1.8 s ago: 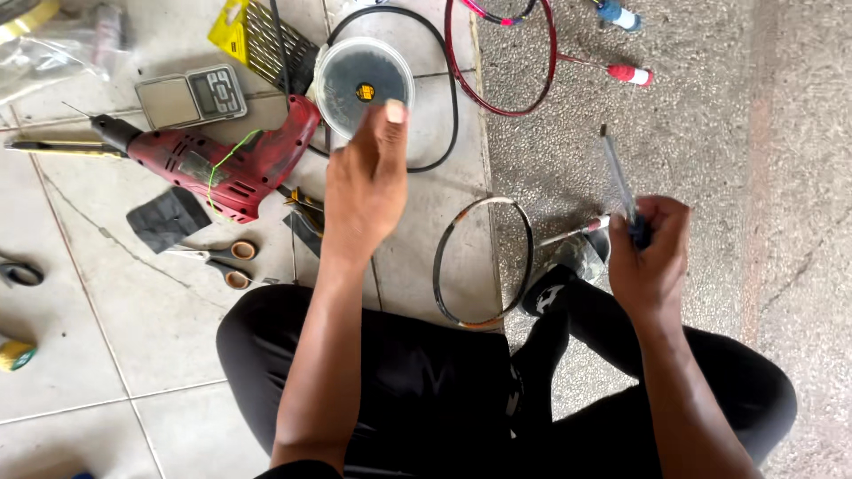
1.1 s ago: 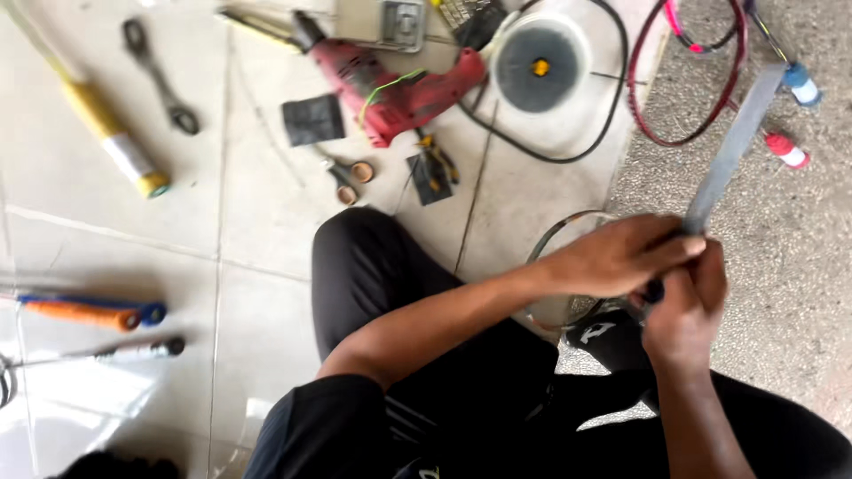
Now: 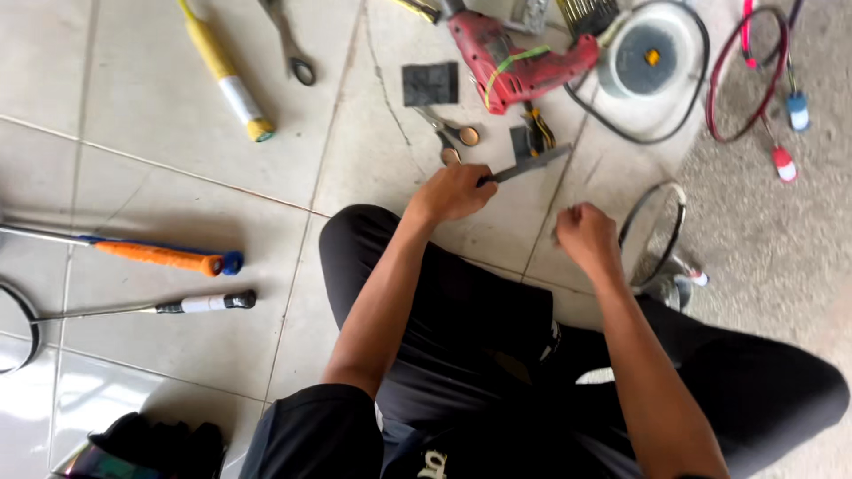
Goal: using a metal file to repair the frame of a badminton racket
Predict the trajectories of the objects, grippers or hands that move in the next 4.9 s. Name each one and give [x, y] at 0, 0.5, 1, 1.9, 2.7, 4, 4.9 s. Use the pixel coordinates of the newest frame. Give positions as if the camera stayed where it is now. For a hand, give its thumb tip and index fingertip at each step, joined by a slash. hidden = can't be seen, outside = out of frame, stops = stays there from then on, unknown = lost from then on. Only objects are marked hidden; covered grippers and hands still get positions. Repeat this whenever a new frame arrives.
flat metal file with blue handle: [513, 170] [538, 192] [541, 193] [539, 192] [544, 187] stops
thin metal pin: hidden [569, 223] [572, 221] [576, 218] [570, 200] [561, 186] [554, 189]
left hand: [496, 185]/[490, 185] [521, 194]/[511, 198] [517, 201]/[508, 200] [507, 207]/[516, 198] [516, 208]/[524, 188] [513, 202]/[521, 181] [511, 202]/[518, 181]
right hand: [557, 219]/[560, 230] [570, 238]/[558, 237] [570, 240]/[560, 228] [576, 249]/[565, 230] [579, 240]/[568, 213] [577, 227]/[564, 198] [572, 234]/[559, 202]

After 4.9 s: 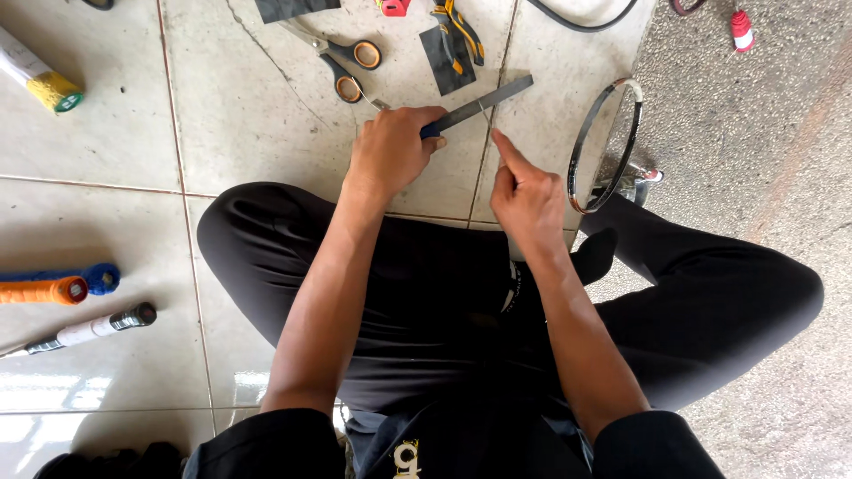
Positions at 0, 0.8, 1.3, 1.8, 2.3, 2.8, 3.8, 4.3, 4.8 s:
flat metal file with blue handle: [470, 109] [471, 106] [472, 109] [476, 113] [481, 112] [477, 114] [478, 113] stops
thin metal pin: [486, 116] [478, 144] [475, 151] [493, 149] [522, 123] [516, 132] [498, 118] [510, 122] [509, 136]
right hand: [514, 171]/[494, 133] [505, 184]/[483, 152] [503, 182]/[478, 155] [514, 188]/[497, 157] [534, 170]/[522, 133] [532, 178]/[517, 142] [525, 174]/[509, 135] [532, 179]/[514, 142] [534, 184]/[514, 145]

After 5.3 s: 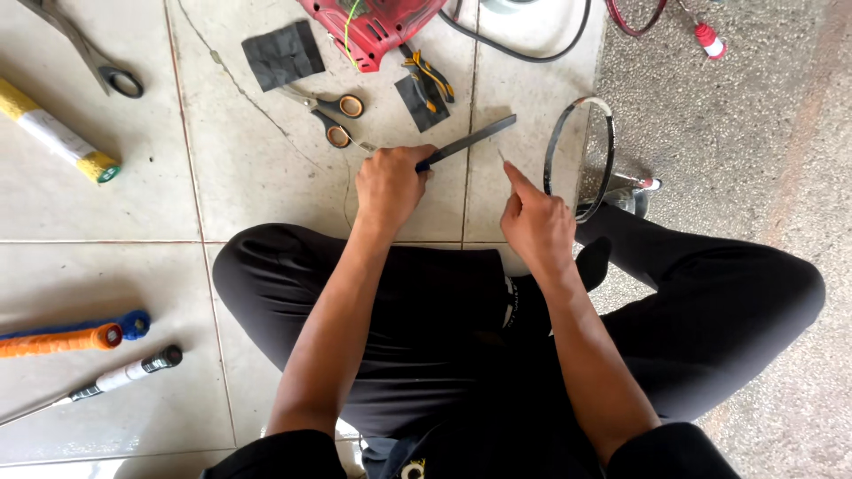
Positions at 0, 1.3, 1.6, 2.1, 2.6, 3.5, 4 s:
thin metal pin: [501, 154] [488, 142] [478, 153] [479, 160] [474, 165] [474, 176] [475, 177]
left hand: [424, 174]/[430, 149] [429, 157]/[421, 177] [430, 161]/[426, 186] [428, 164]/[422, 183] [431, 168]/[428, 184] [436, 166]/[427, 182] [437, 168]/[428, 172]
right hand: [519, 194]/[501, 162] [516, 188]/[494, 154] [508, 195]/[486, 165] [508, 202]/[483, 174] [507, 206]/[481, 178] [506, 211]/[480, 185] [507, 215]/[480, 189]

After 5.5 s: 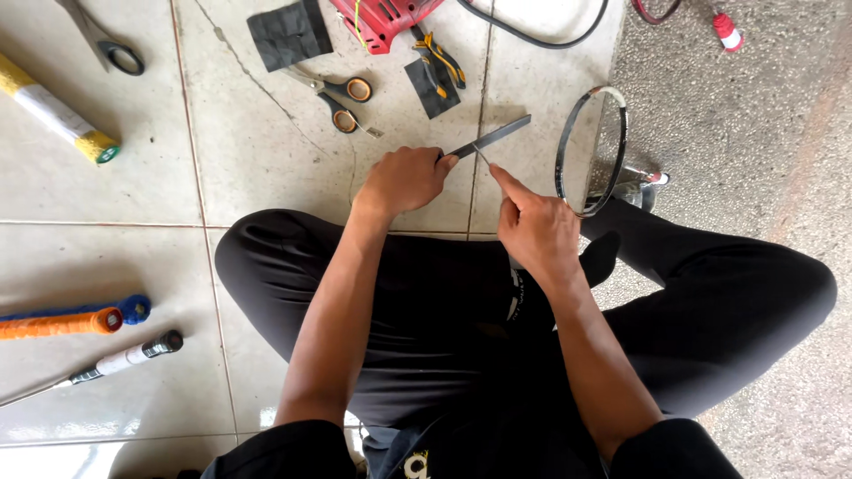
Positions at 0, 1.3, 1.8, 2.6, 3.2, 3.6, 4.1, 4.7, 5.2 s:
thin metal pin: [482, 156] [504, 139] [499, 141] [495, 157] [488, 149] [489, 155] [483, 156] [485, 160] [479, 157]
right hand: [517, 203]/[492, 171] [528, 190]/[510, 159] [530, 190]/[509, 160] [525, 198]/[498, 167] [525, 197]/[498, 167] [523, 202]/[496, 174] stops

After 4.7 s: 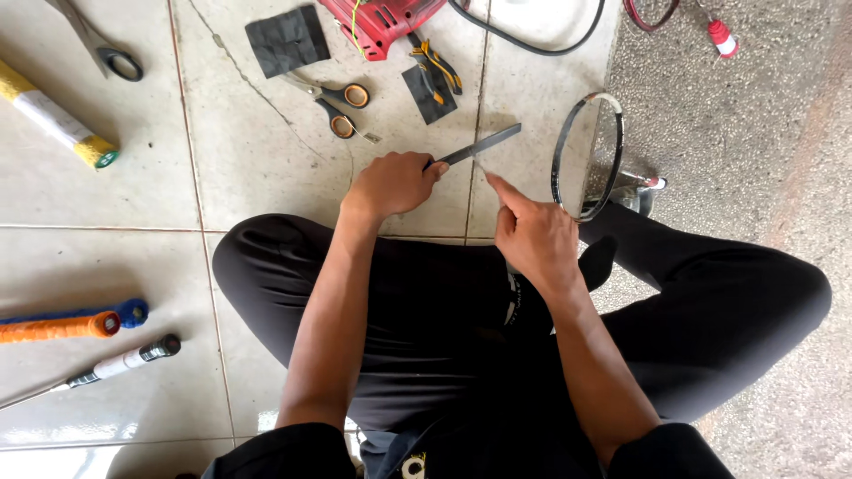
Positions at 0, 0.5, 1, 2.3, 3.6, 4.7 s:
thin metal pin: [479, 165] [473, 162] [475, 167] [467, 167] [464, 172] [463, 179]

